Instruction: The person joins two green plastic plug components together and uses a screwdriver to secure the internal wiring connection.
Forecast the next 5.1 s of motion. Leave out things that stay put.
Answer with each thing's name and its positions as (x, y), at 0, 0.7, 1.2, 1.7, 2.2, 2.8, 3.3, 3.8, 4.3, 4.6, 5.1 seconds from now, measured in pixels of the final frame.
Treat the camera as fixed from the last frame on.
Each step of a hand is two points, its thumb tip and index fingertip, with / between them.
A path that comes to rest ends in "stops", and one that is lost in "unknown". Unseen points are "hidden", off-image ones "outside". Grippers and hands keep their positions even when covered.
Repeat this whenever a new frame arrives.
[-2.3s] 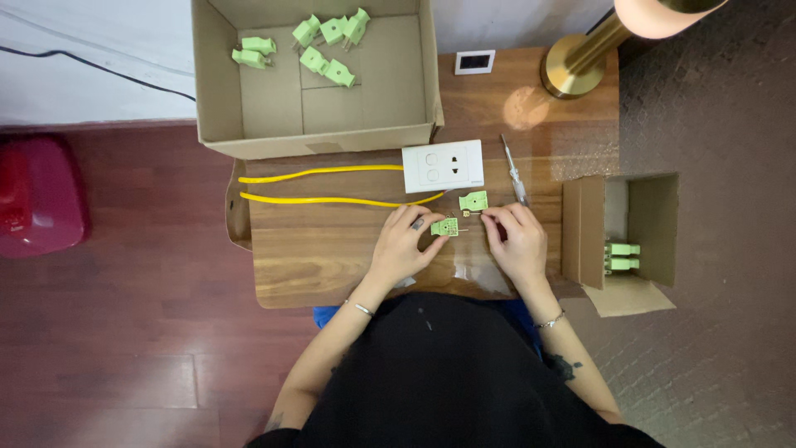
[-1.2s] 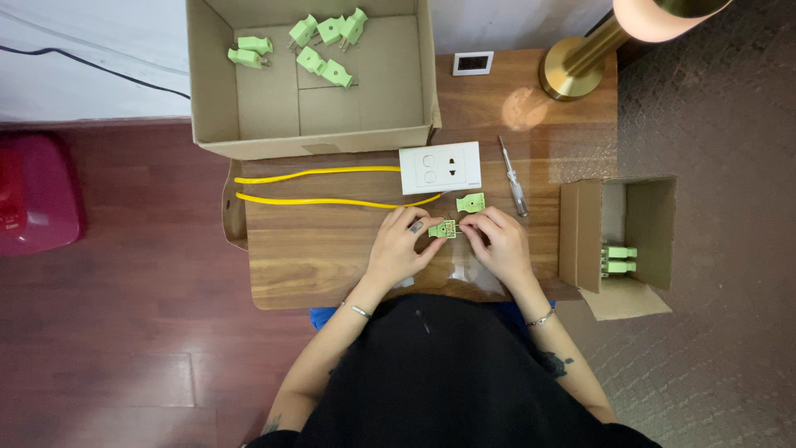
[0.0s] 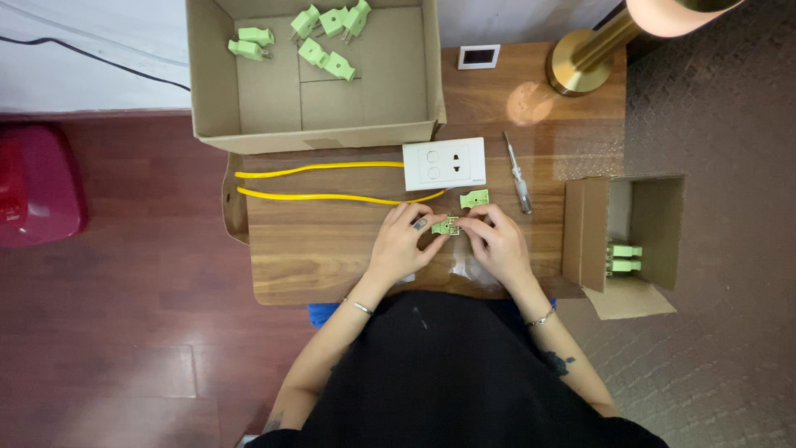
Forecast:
green plug cover: (474, 199) (474, 199) (471, 199) (474, 207) (471, 204) (474, 203) (448, 226) (446, 228) stops
right hand: (464, 224)/(458, 225) (459, 229)/(457, 221) (479, 212)/(473, 203) (481, 209)/(476, 198) (478, 210)/(475, 194) (477, 216)/(480, 195) (454, 236)/(455, 216) (451, 239)/(452, 219) (452, 240)/(451, 223) (455, 238)/(454, 224) (455, 241)/(458, 226)

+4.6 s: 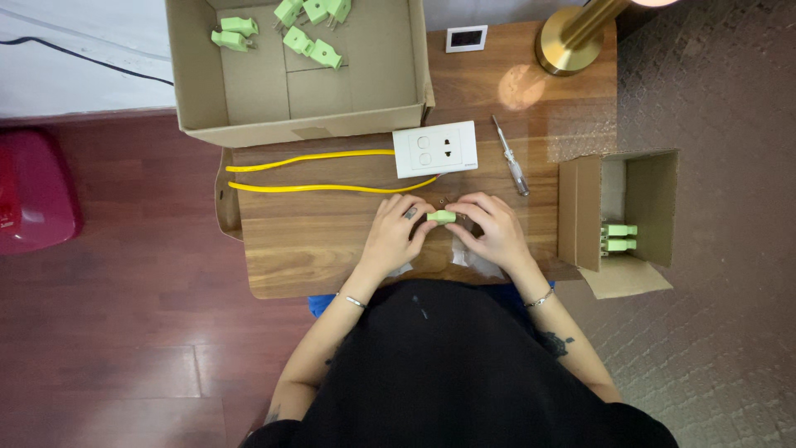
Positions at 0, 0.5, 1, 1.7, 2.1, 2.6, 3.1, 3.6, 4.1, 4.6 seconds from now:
left hand: (435, 222)/(434, 213) (434, 228)/(436, 216) (424, 213)/(436, 209) (418, 211)/(417, 206) (420, 208)/(416, 208) (438, 221)/(438, 214) (439, 220)/(441, 214) (441, 219)/(444, 210) (441, 222)/(442, 218) (437, 227)/(437, 224)

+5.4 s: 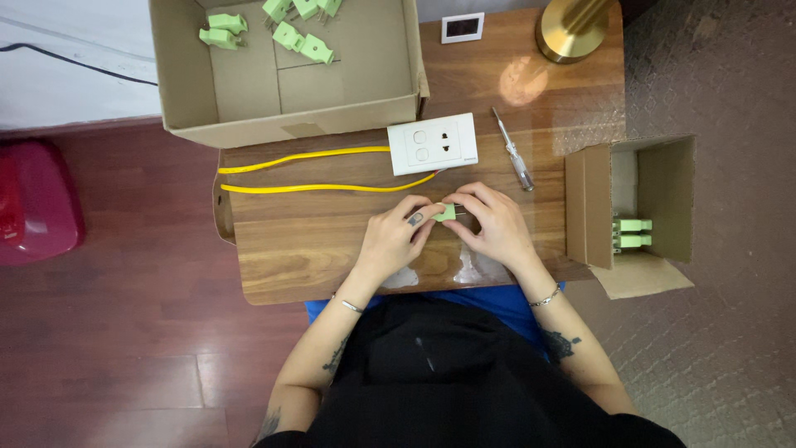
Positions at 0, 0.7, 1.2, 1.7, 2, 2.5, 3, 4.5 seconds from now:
green plug base with prongs: (445, 213) (445, 212) (444, 211) (445, 210) (446, 213) (442, 207) (434, 191) (429, 193)
green plug cover: (445, 214) (445, 213) (444, 212) (445, 212) (446, 214) (443, 209) (435, 193) (430, 194)
left hand: (429, 223)/(439, 214) (428, 220)/(436, 217) (425, 222)/(438, 214) (427, 222)/(437, 211) (428, 222)/(438, 213) (437, 220)/(437, 205) (434, 204)/(430, 194) (432, 205)/(432, 197)
right hand: (447, 222)/(446, 201) (448, 222)/(446, 200) (447, 221)/(445, 200) (446, 220)/(445, 199) (448, 223)/(445, 202) (456, 212)/(456, 189) (450, 196)/(449, 190) (438, 192)/(435, 193)

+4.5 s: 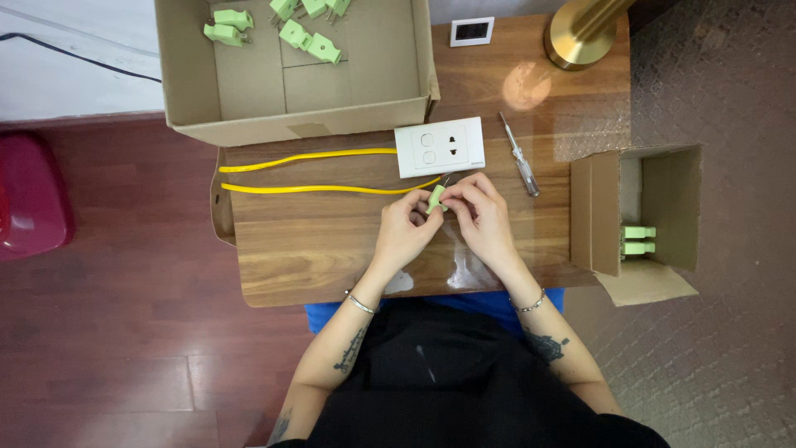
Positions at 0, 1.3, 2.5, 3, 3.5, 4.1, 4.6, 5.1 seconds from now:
clear-handled screwdriver: (519, 154) (534, 190) (477, 226) (474, 223) (472, 220) stops
right hand: (445, 197)/(442, 199) (534, 197)/(546, 195) (486, 239)/(490, 234) (477, 234)/(484, 226) (480, 227)/(486, 218) (485, 228)/(487, 218) (485, 227)/(487, 212) (481, 220)/(484, 205)

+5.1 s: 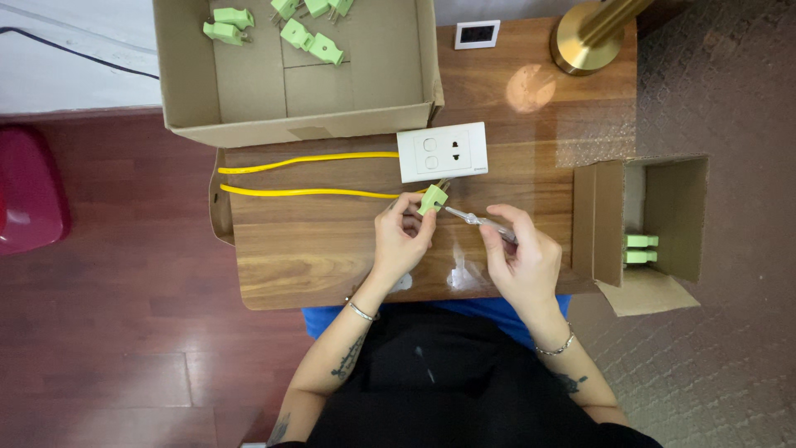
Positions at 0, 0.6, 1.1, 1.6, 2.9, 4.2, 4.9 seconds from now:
right hand: (485, 228)/(489, 212) (486, 227)/(493, 214) (489, 229)/(497, 212) (484, 229)/(487, 221) (477, 230)/(491, 230) (486, 237)/(487, 230) (476, 226)/(494, 236)

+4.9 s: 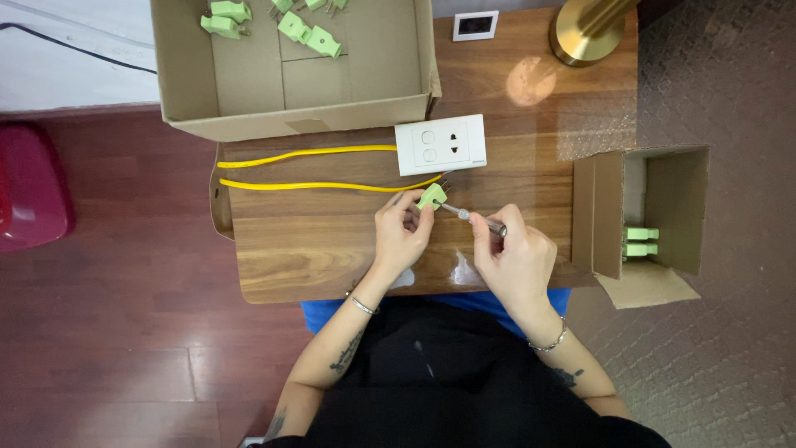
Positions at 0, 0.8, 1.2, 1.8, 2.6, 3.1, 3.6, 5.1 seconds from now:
green plug base with prongs: (430, 197) (433, 197) (433, 200) (437, 203) hidden hidden hidden (644, 217)
green plug cover: (433, 199) (435, 198) (435, 200) (438, 203) hidden hidden hidden (644, 216)
clear-handled screwdriver: (470, 217) (510, 204) (525, 160) (505, 162) stops
green two-pin plug: (323, 42) (323, 42) (323, 42) (323, 42) (323, 42) (323, 42) (323, 42) (382, 73)
left hand: (426, 206)/(428, 195) (428, 205)/(430, 195) (428, 208)/(430, 198) (432, 213)/(433, 201) (665, 209)/(676, 208) (633, 222)/(638, 222) (672, 213)/(677, 215) (368, 99)/(375, 63)
right hand: (474, 218)/(492, 229) (519, 202)/(520, 202) (525, 178)/(538, 182) (512, 179)/(523, 170) (526, 176)/(530, 170) (526, 172)/(527, 166) stops

